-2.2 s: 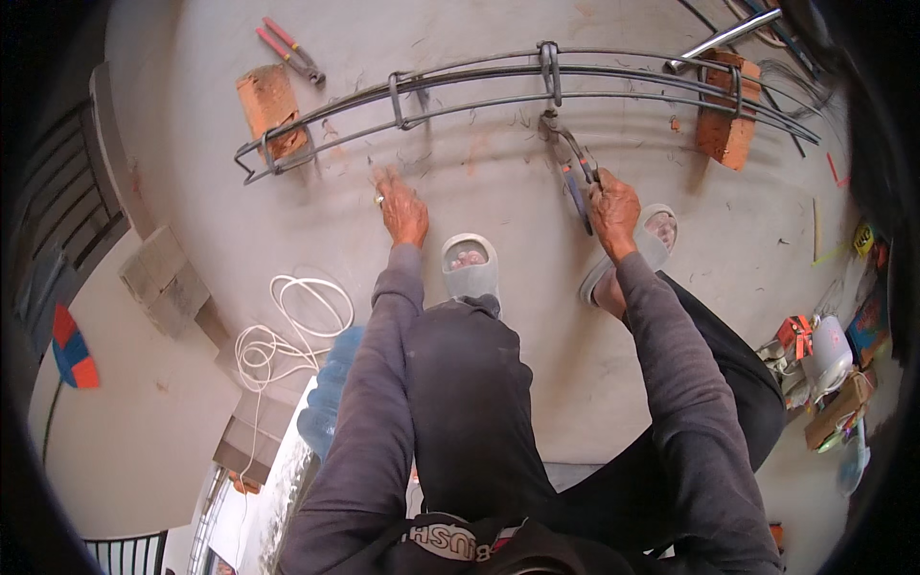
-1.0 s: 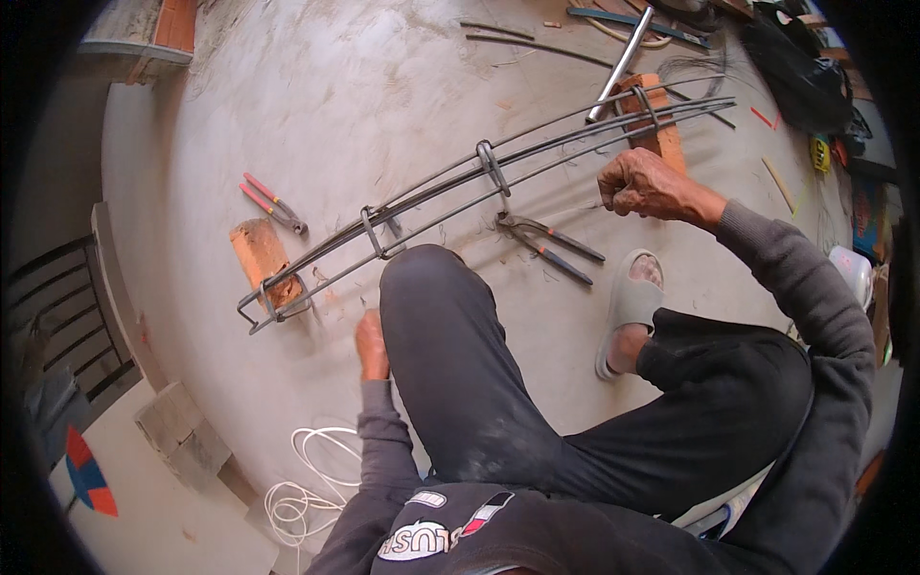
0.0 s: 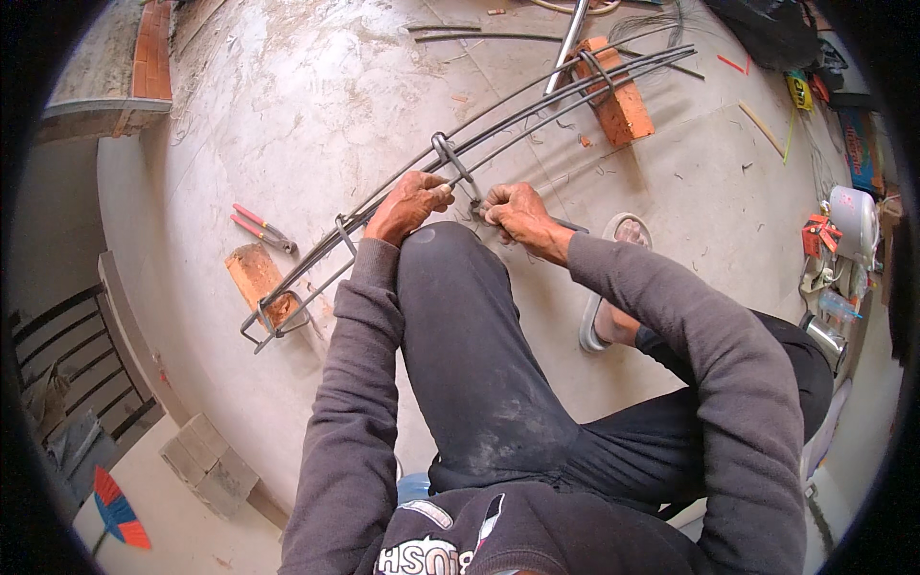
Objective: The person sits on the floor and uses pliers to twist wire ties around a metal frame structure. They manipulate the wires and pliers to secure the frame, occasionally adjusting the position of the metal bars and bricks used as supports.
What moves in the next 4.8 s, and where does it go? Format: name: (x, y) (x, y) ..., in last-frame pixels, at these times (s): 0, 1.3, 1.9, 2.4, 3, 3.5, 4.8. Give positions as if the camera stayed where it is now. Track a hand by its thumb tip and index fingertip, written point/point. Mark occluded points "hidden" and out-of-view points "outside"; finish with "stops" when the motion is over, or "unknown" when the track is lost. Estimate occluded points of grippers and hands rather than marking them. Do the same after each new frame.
short thin tie wire: (471, 197) (469, 184) (465, 184) (463, 181) (464, 171) (458, 160) (460, 160)
left hand: (451, 187)/(450, 189) (454, 182)/(456, 176) (451, 181)/(449, 176) (459, 177)/(450, 175) (462, 170)/(450, 171) (471, 172)/(461, 166) (465, 162)/(457, 160)
right hand: (488, 214)/(486, 217) (482, 188)/(479, 188) (473, 191)/(477, 195) (471, 188)/(480, 196) (480, 179)/(483, 178) (465, 152)/(461, 145) (465, 143)/(466, 140)

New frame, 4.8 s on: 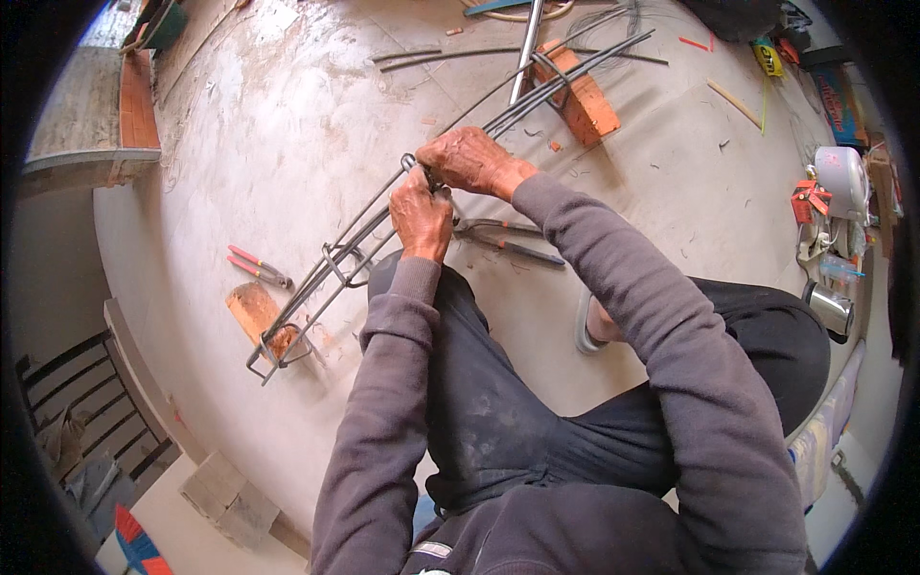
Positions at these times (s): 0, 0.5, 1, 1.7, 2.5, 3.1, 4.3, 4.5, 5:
short thin tie wire: (436, 181) (438, 171) (437, 172) (446, 167) (442, 169) (439, 170) (450, 179) stops
right hand: (438, 164)/(439, 161) (439, 156)/(446, 151) (439, 157)/(447, 152) (442, 149)/(448, 147) (450, 144)/(448, 143) (450, 156)/(451, 154) (457, 173)/(457, 175) stops

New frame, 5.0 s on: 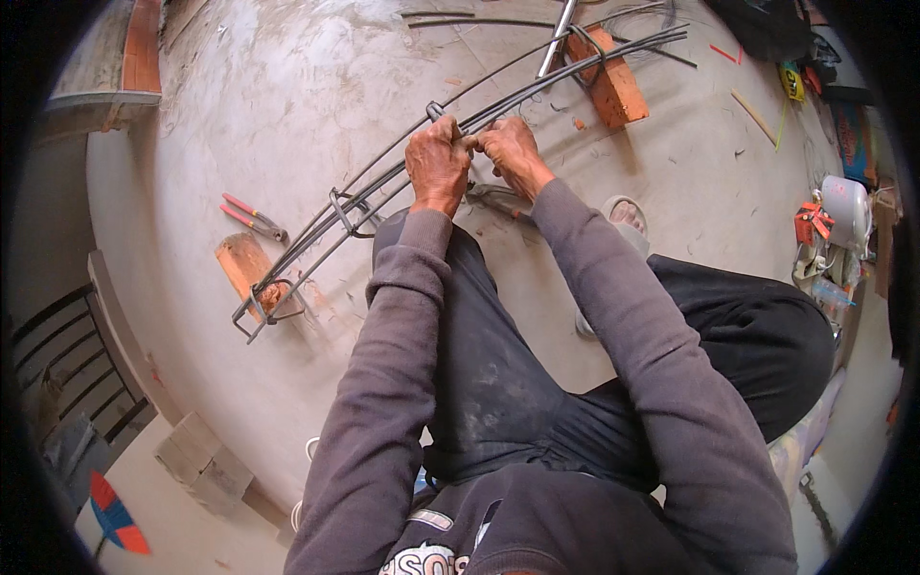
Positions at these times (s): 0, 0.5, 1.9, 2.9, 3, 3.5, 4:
short thin tie wire: (473, 141) (475, 141) (474, 134) (462, 124) (465, 123) stops
left hand: (475, 138)/(455, 144) (467, 140)/(458, 140) (476, 133)/(458, 134) (463, 133)/(457, 132) (463, 133)/(457, 133) (464, 125)/(453, 127) (463, 116)/(452, 112)
right hand: (475, 138)/(481, 145) (483, 138)/(484, 142) (498, 147)/(473, 137) (469, 121)/(475, 115) (471, 123)/(479, 118) (478, 126)/(476, 135) (482, 145)/(467, 134)

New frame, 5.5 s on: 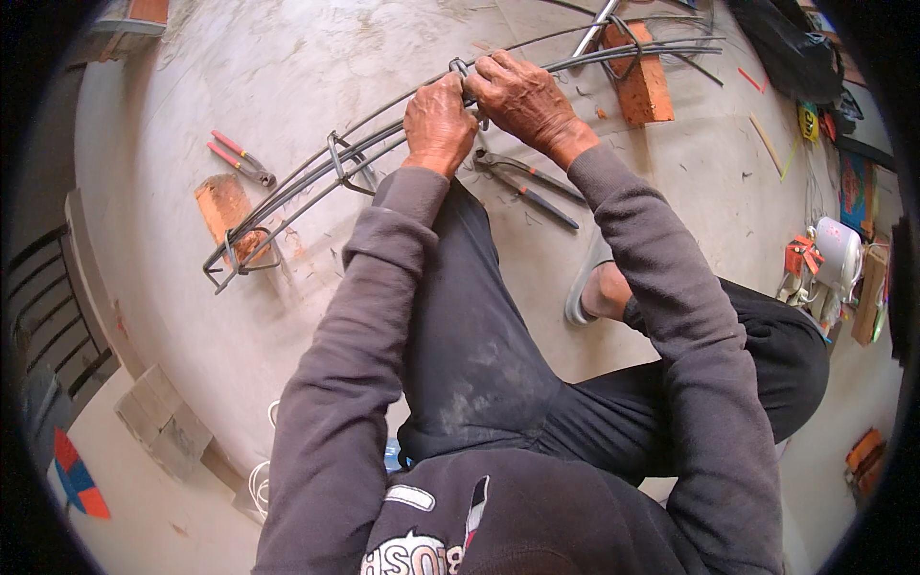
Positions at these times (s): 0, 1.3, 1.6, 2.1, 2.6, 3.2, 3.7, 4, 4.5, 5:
black-handled pincer pliers: (526, 183) (524, 181) (537, 186) (564, 211) (608, 148) (542, 55) (527, 46) (531, 47) (529, 48) (595, 26)
short thin tie wire: (470, 101) hidden hidden hidden (484, 118) (481, 123) (480, 120) (485, 118) (486, 117) (492, 111)
left hand: (478, 106)/(460, 96) (494, 125)/(470, 110) (497, 123)/(480, 99) (487, 118)/(469, 105) (478, 124)/(469, 129) (480, 126)/(468, 132) (477, 122)/(470, 129) (479, 120)/(475, 127) (484, 121)/(478, 126) (504, 122)/(459, 85)
right hand: (481, 93)/(480, 84) (573, 210)/(545, 176) (573, 201)/(548, 165) (602, 233)/(594, 230) (643, 216)/(602, 179) (580, 95)/(578, 76) (556, 83)/(550, 70) (556, 84)/(553, 74) (553, 86)/(554, 75) (595, 73)/(573, 54)

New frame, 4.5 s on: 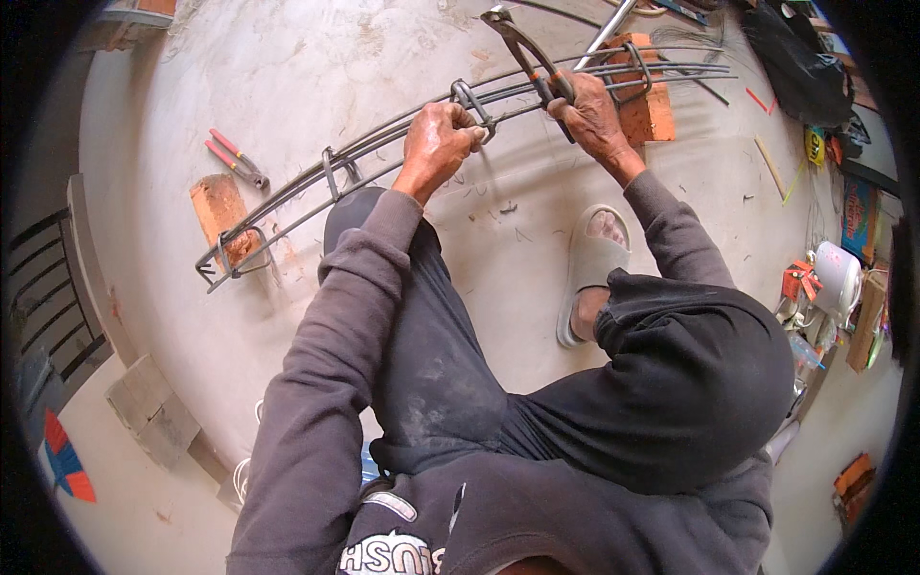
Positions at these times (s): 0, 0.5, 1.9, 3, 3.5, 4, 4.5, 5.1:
black-handled pincer pliers: (533, 62) (601, 45) (600, 97) (554, 117) (553, 116) (550, 121) (560, 133) (559, 159)
left hand: (483, 133)/(477, 138) (503, 136)/(459, 96) (506, 133)/(499, 105) (501, 130)/(498, 106) stops
right hand: (556, 101)/(558, 90) (599, 91)/(579, 70) (656, 113)/(610, 63) (614, 120)/(586, 77) (587, 111)/(603, 91) (611, 125)/(610, 115) (627, 162)/(621, 158) (602, 203)/(588, 195)

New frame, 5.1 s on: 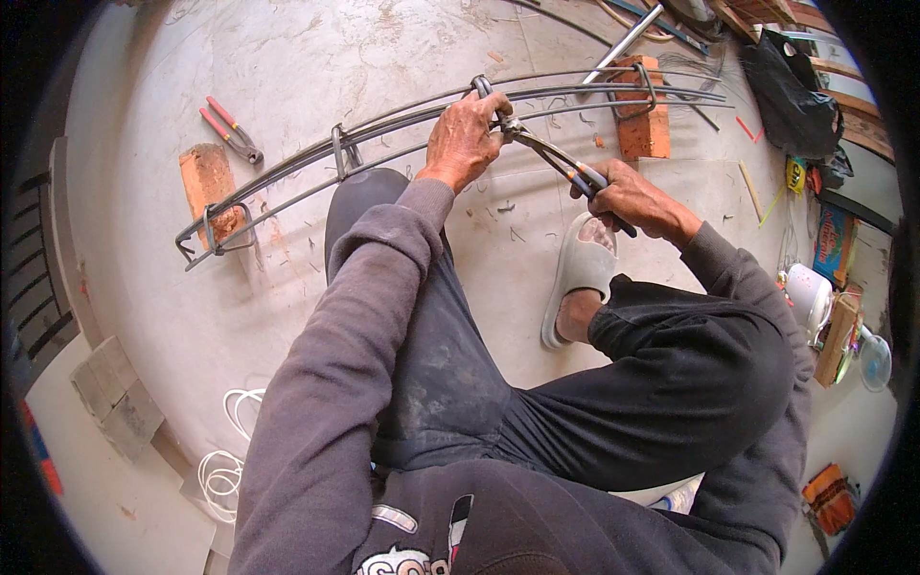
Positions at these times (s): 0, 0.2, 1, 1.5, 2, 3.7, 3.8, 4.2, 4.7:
black-handled pincer pliers: (562, 164) (558, 169) (588, 166) (581, 136) (566, 123) (570, 120) (570, 121) (569, 145) (558, 158)
left hand: (506, 132)/(504, 113) (506, 131)/(504, 112) (556, 161)/(581, 126) (559, 150)/(555, 125) (492, 143)/(471, 136) (500, 94)/(479, 126) (502, 93)/(484, 128) (519, 97)/(501, 131) (515, 99)/(500, 133)
right hand: (600, 208)/(586, 201) (592, 216)/(576, 207) (611, 184)/(603, 189) (621, 140)/(615, 118) (623, 121)/(619, 116) (641, 131)/(628, 117) (643, 136)/(631, 123) (640, 178)/(616, 158) (613, 203)/(594, 168)

